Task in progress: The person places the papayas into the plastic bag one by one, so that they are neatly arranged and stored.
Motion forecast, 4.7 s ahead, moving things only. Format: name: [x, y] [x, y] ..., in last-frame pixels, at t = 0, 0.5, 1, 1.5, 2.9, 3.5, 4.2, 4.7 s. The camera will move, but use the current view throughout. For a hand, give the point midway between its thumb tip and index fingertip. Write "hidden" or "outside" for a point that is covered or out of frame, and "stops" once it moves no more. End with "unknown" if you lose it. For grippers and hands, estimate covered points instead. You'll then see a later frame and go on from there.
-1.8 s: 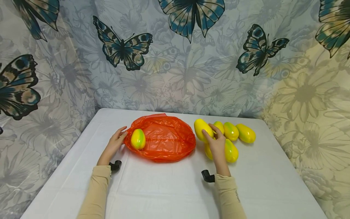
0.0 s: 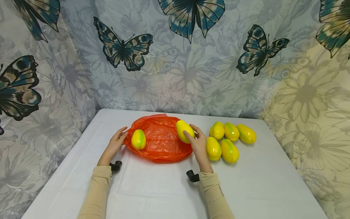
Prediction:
yellow papaya: [185, 131] [183, 132] [179, 132] [174, 134] [160, 137] [156, 139] stops
right hand: [192, 128] [189, 128] [186, 129] [180, 130] [165, 134] [160, 135] stops

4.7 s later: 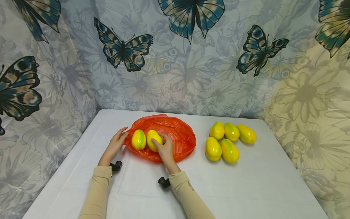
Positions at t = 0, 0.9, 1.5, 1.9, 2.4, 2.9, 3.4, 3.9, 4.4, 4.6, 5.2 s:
right hand: [160, 136] [160, 137] [160, 138] [160, 138] [161, 137] [163, 134] [169, 132] [176, 131] [187, 129] [191, 129] [201, 128]

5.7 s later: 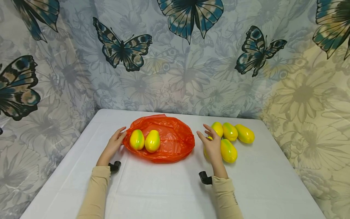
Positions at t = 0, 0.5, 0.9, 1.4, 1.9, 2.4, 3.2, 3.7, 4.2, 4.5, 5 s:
right hand: [205, 128] [212, 128] [219, 128] [227, 129] [234, 133] [237, 137] [235, 143] [235, 144] [235, 144] [236, 145] [239, 142]

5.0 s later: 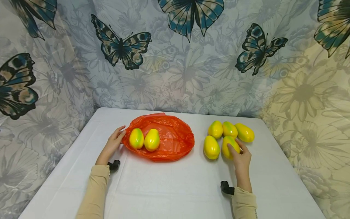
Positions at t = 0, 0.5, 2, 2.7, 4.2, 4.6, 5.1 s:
yellow papaya with green stripe: [231, 148] [231, 143] [214, 133] [201, 131] [184, 133] [180, 134] [175, 135]
right hand: [239, 142] [239, 137] [220, 127] [206, 126] [189, 128] [184, 128] [180, 130]

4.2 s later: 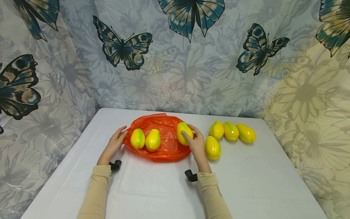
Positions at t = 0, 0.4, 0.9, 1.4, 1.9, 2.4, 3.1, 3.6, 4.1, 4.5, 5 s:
yellow papaya with green stripe: [185, 133] [181, 134] [176, 136] [173, 137] [171, 138] [170, 140] [168, 141] stops
right hand: [190, 128] [185, 129] [180, 130] [177, 132] [175, 133] [173, 134] [172, 135] [173, 136] [173, 136] [173, 135] [175, 133]

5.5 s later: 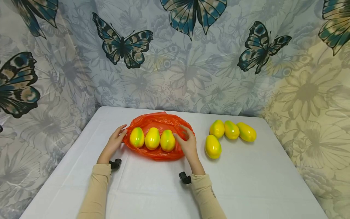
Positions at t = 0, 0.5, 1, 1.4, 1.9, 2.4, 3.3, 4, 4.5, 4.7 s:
right hand: [182, 130] [191, 128] [201, 126] [209, 127] [216, 130] [219, 135] [220, 140] stops

